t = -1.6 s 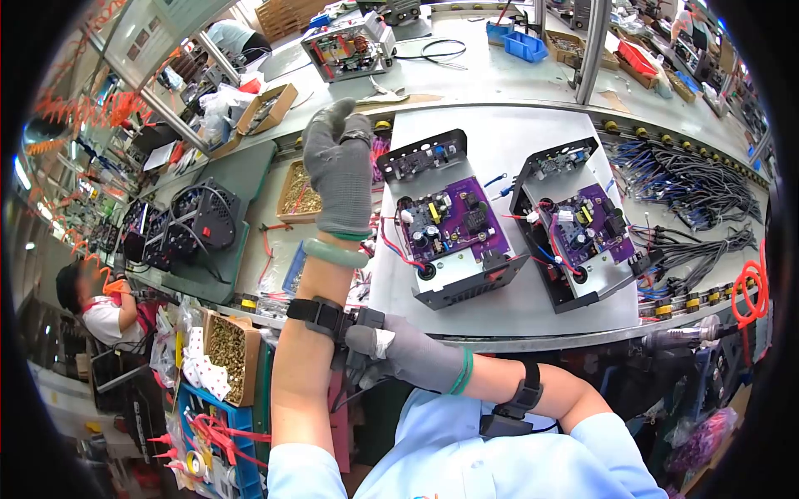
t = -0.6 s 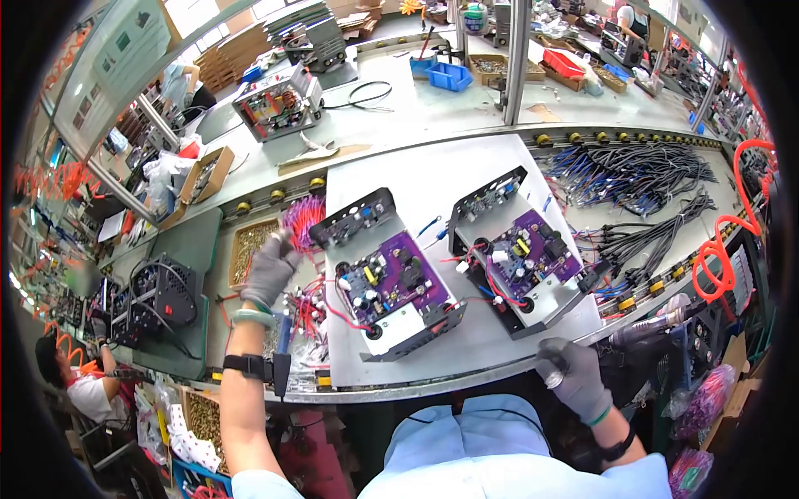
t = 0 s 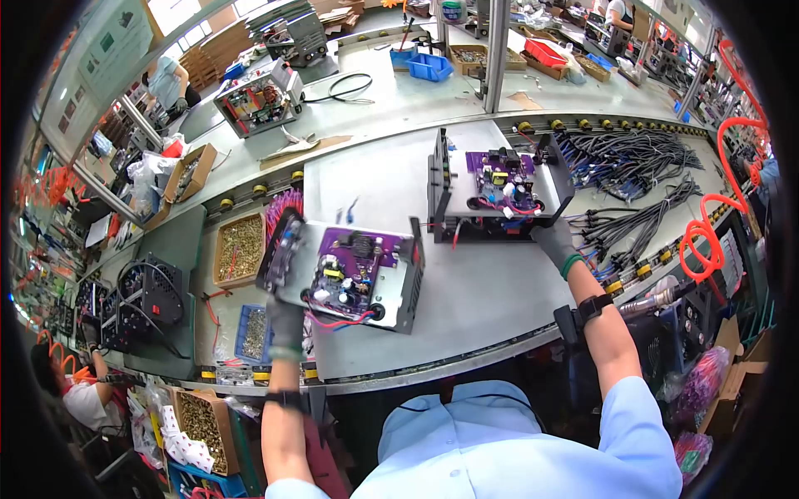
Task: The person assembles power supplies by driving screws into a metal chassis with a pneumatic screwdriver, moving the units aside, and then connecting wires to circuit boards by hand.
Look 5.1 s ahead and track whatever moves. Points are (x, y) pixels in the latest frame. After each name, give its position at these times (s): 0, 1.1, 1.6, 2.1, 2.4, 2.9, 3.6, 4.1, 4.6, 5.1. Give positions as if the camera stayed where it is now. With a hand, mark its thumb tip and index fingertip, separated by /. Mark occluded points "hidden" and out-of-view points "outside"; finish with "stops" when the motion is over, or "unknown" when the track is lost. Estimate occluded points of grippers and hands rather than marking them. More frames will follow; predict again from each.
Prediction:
metal power supply chassis with purple circuit board: (346, 272) (454, 271) stops
metal power supply chassis with purple circuit board: (498, 185) (571, 198) stops
left hand: (297, 291)/(294, 282) (367, 353)/(361, 316) (421, 246)/(418, 218) (421, 251)/(413, 242) (423, 248)/(416, 238) (422, 243)/(418, 231) (459, 293)/(465, 268) (488, 245)/(488, 237) (491, 242)/(483, 259) (433, 255)/(420, 243)
right hand: (534, 228)/(536, 221) (459, 209)/(445, 201) (471, 226)/(458, 212) (474, 214)/(473, 212) (468, 216)/(468, 211) (466, 229)/(459, 224) (488, 321)/(487, 318) (495, 252)/(497, 240) (494, 250)/(495, 246) (482, 253)/(485, 254)

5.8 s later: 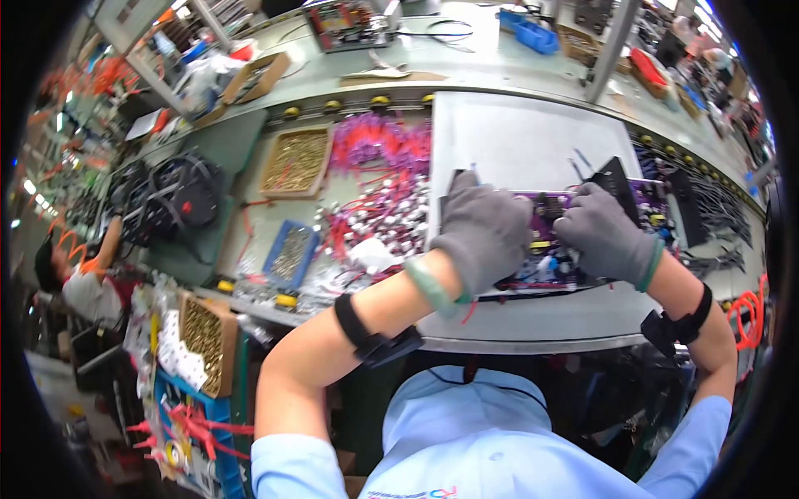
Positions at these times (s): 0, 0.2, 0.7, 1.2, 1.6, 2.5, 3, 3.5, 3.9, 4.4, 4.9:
left hand: (521, 230)/(504, 225) (525, 231)/(511, 224) (591, 218)/(584, 218) (588, 231)/(586, 224) (573, 167)/(580, 188) unknown
right hand: (575, 242)/(575, 241) (567, 243)/(574, 241) (600, 257)/(600, 245) (583, 268)/(593, 262) (594, 258)/(600, 253) (595, 228)/(600, 228) (583, 230)/(585, 227) (584, 230)/(587, 224) (590, 237)/(595, 235) (583, 231)/(585, 227) (586, 230)/(586, 228)

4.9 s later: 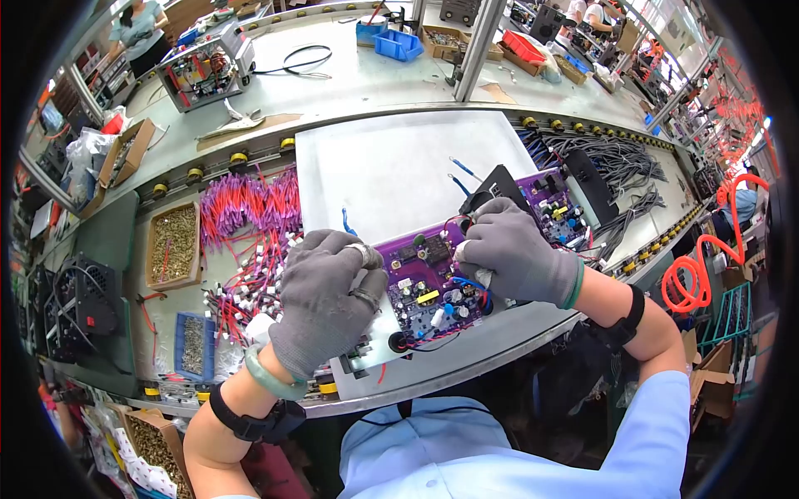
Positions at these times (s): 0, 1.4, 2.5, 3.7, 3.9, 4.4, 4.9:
left hand: (371, 274)/(372, 265) (438, 342)/(435, 332) (380, 266)/(378, 270) (366, 272)/(384, 263) (365, 273)/(384, 262) (355, 269)/(377, 256) (354, 270)/(374, 259)
right hand: (472, 264)/(472, 263) (449, 321)/(435, 314) (433, 372)/(394, 358) (403, 347)/(405, 344) (404, 347)/(406, 346) (391, 345)/(385, 337) (311, 457)/(323, 432)

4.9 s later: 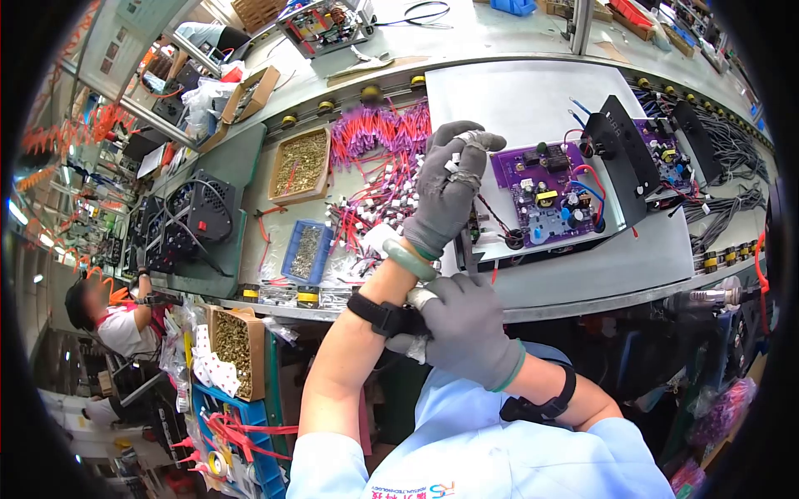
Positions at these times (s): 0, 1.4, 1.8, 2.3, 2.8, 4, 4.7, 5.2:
left hand: (480, 146)/(498, 146) (528, 214)/(513, 155) (513, 182)/(508, 173) (476, 168)/(460, 138) (466, 183)/(470, 178) (504, 168)/(500, 154) (455, 156)/(447, 135) (476, 221)/(456, 168)
right hand: (396, 343)/(419, 314) (512, 214)/(500, 212) (506, 195)/(502, 188) (503, 183)/(503, 178) (495, 189)/(488, 179) (501, 190)/(495, 190) (498, 171)/(491, 171) (480, 182)/(475, 192)

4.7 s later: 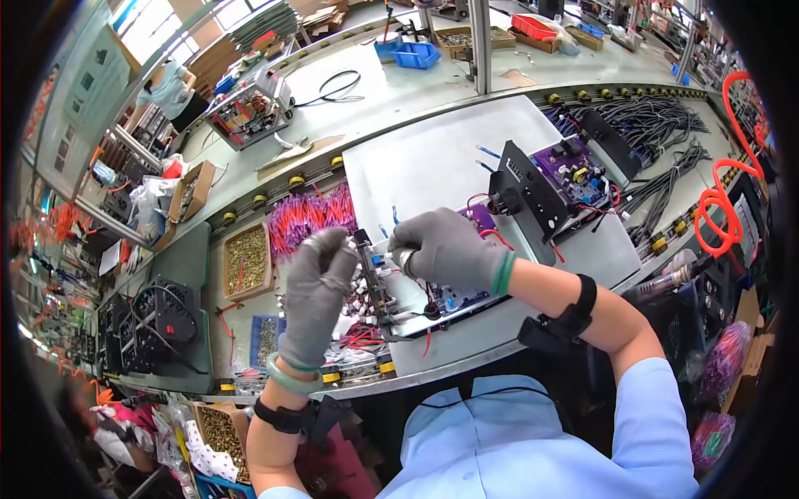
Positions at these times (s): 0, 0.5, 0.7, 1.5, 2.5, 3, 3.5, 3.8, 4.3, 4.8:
thin wire with white connectors: hidden hidden hidden (298, 285) (327, 216) (434, 244) (418, 250) (408, 254) (388, 261) (373, 247)
left hand: (357, 259)/(350, 238) (391, 306)/(369, 259) (384, 306)/(362, 259) (305, 294)/(307, 289) (332, 229)/(338, 211) (431, 252)/(435, 250) (429, 254)/(411, 248) (438, 258)/(407, 253) (385, 285)/(385, 266) (369, 257)/(367, 250)
right hand: (401, 257)/(397, 257) (391, 268)/(390, 276) (398, 266)/(395, 275) (477, 212)/(458, 186) (508, 202)/(503, 193) (511, 197)/(511, 192) (510, 198)/(511, 191) (509, 198)/(508, 186) (399, 291)/(396, 269) (388, 261)/(390, 255)

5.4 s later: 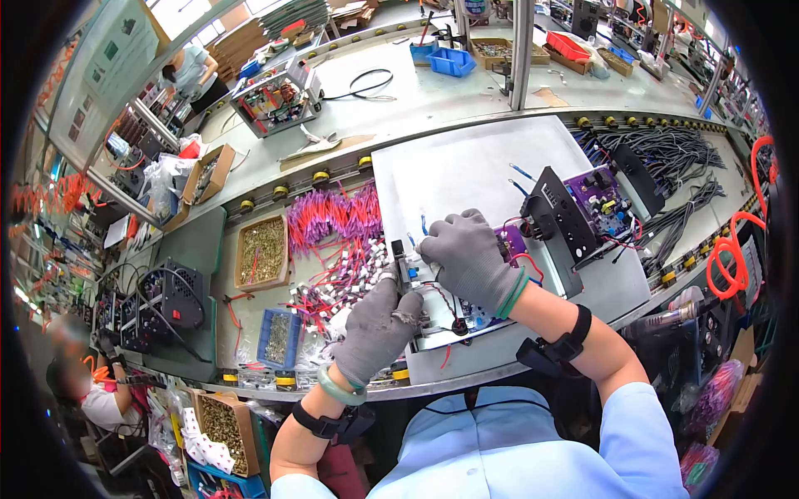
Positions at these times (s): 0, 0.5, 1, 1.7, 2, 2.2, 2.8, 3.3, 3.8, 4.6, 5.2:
red wire with purple terminal sleeves: hidden hidden hidden (285, 211) (502, 208) (516, 232) (475, 221) (465, 241) (485, 260) (493, 247) (474, 228)
red wire with purple terminal sleeves: hidden hidden hidden (290, 214) (500, 219) (529, 235) (524, 250) (528, 249) (511, 296) (506, 290) (522, 260)
left hand: (415, 297)/(402, 283) (395, 282)/(398, 283) (315, 284)/(314, 280) (279, 224)/(287, 222) (463, 247)/(482, 248) (495, 265)/(505, 271) (487, 251)/(486, 252) (483, 259)/(489, 255) (492, 271)/(492, 265) (499, 270)/(489, 270) (493, 255)/(489, 256)
right hand: (437, 258)/(430, 256) (442, 267)/(432, 257) (539, 228)/(535, 213) (496, 268)/(485, 246) (478, 250)/(457, 230) (509, 252)/(503, 240) (522, 260)/(527, 254) (524, 261)/(535, 252) (522, 268)/(518, 261) (519, 269)/(515, 264) (526, 248)/(530, 243)

